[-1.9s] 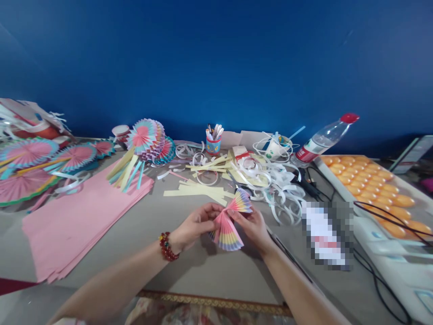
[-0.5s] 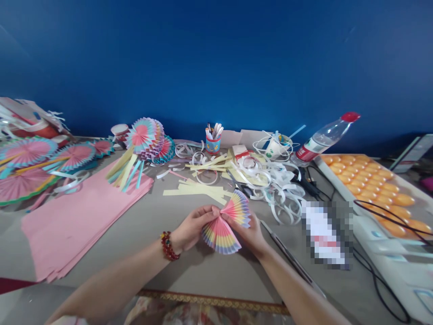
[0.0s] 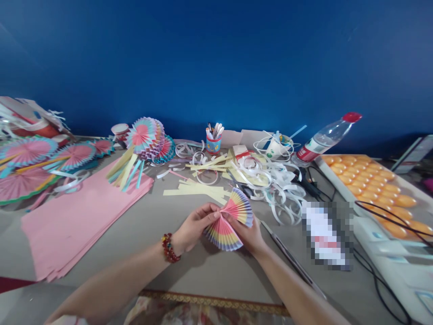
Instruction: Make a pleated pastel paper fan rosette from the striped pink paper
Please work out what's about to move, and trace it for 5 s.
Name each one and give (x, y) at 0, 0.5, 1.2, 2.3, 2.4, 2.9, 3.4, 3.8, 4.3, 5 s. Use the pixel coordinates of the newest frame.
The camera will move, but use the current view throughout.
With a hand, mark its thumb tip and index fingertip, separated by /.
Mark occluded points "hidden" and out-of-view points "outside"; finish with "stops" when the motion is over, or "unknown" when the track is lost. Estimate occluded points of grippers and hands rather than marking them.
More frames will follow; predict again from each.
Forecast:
pleated pastel striped paper fan: (229, 221) (229, 220) (229, 220) (229, 219) (229, 219) (229, 224) (229, 222) (229, 218) (228, 217) (217, 227)
left hand: (220, 213)/(220, 215) (220, 213)/(221, 216) (220, 213)/(222, 218) (221, 214)/(222, 217) (221, 214)/(221, 217) (220, 214)/(219, 219) (222, 217)/(222, 219) (220, 216)/(221, 222) (216, 215)/(220, 222) (218, 214)/(218, 226)
right hand: (223, 215)/(223, 212) (224, 215)/(224, 212) (224, 215)/(225, 211) (223, 212)/(225, 212) (223, 212)/(225, 212) (225, 220)/(224, 216) (226, 219)/(225, 216) (227, 215)/(223, 216) (228, 218)/(224, 219) (226, 223)/(219, 223)

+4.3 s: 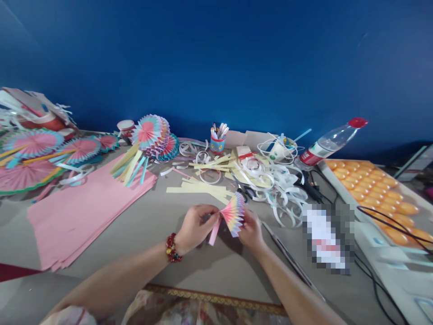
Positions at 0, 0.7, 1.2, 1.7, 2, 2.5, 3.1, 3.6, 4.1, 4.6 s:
pleated pastel striped paper fan: (230, 217) (219, 225) (225, 215) (228, 212) (226, 213) (227, 214) (227, 214) (213, 215) (213, 212) (217, 212)
left hand: (219, 214)/(222, 221) (221, 213)/(220, 225) (220, 212)/(221, 223) (221, 213)/(223, 221) (216, 213)/(216, 224) (215, 214)/(216, 227) (220, 215)/(219, 216) (222, 213)/(223, 215) (222, 211)/(220, 211) (220, 211)/(218, 212)

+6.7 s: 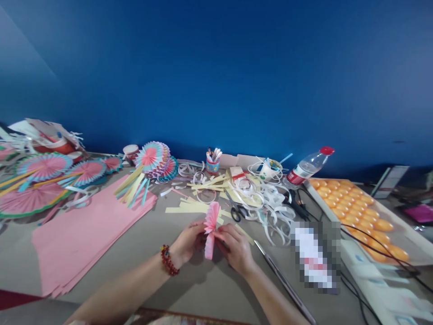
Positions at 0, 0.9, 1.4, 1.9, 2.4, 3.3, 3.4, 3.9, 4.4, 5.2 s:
pleated pastel striped paper fan: (211, 227) (222, 223) (222, 224) (222, 228) (223, 229) (225, 232) (227, 234) (225, 234) (219, 235) (212, 231)
left hand: (212, 227)/(211, 230) (216, 233)/(218, 234) (215, 233)/(217, 235) (213, 234)/(218, 236) (214, 232)/(217, 236) (216, 235)/(218, 234) (217, 236)/(219, 233) (215, 234)/(219, 229) stops
right hand: (218, 238)/(212, 235) (224, 232)/(222, 228) (225, 233)/(223, 234) (226, 239)/(222, 229) (226, 239)/(223, 231) (229, 238)/(225, 242) (230, 239)/(226, 244) (231, 244)/(225, 243) (227, 243)/(219, 237) (224, 242)/(215, 236)

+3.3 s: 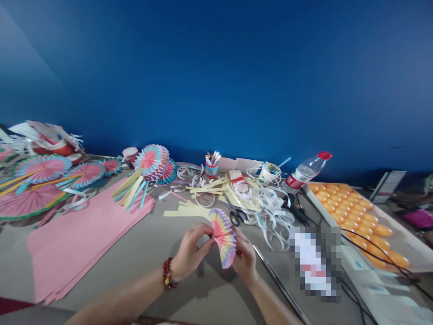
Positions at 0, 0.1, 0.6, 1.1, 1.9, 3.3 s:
pleated pastel striped paper fan: (223, 237) (225, 239) (223, 239) (217, 240) (210, 236) (207, 237)
right hand: (228, 243)/(223, 247) (228, 244)/(225, 249) (229, 250)/(223, 248) (225, 249)/(217, 242) (222, 247)/(213, 241) (213, 237)/(216, 238)

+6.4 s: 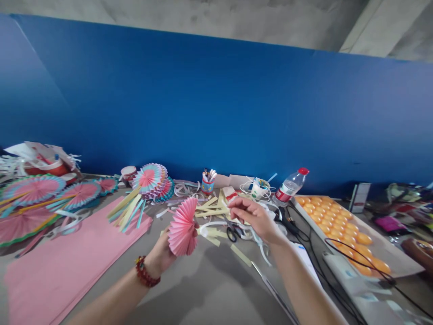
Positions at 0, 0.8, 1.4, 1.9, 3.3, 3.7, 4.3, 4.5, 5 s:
pleated pastel striped paper fan: (184, 227) (190, 239) (190, 238) (190, 238) (175, 237) (177, 239) (191, 273) (192, 276) (193, 272)
white card spool of red thread: (231, 195) (231, 195) (231, 195) hidden (224, 193) (225, 201) stops
left hand: (186, 222)/(191, 220) (194, 238)/(198, 233) (195, 237)/(199, 234) (195, 237)/(197, 233) (176, 238)/(181, 230) (184, 241)/(184, 235) (196, 264)/(204, 267) (198, 269)/(205, 269) (195, 265)/(199, 265)
right hand: (232, 209)/(229, 208) (224, 253)/(220, 255) (246, 215)/(244, 206) (257, 156)/(254, 158) (228, 201)/(232, 207) (271, 180)/(266, 170) (220, 275)/(216, 244) (218, 281)/(216, 244) (224, 274)/(220, 259)

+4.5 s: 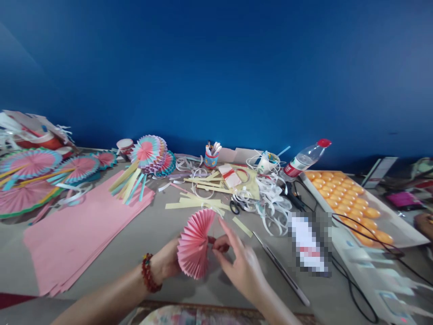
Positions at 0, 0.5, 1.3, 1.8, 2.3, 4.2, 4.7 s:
pleated pastel striped paper fan: (196, 244) (196, 240) (190, 220) (196, 222) (200, 228) (188, 211) (207, 223)
left hand: (201, 238)/(208, 238) (199, 235)/(202, 234) (193, 217)/(192, 221) (196, 216)/(193, 221) (199, 221)/(195, 224) (195, 204)/(192, 206) (195, 214)/(197, 217)
right hand: (221, 249)/(219, 218) (227, 244)/(223, 231) (225, 230)/(226, 235) (213, 239)/(217, 244) (207, 219)/(209, 221) (206, 215)/(202, 217) (205, 186)/(205, 188)

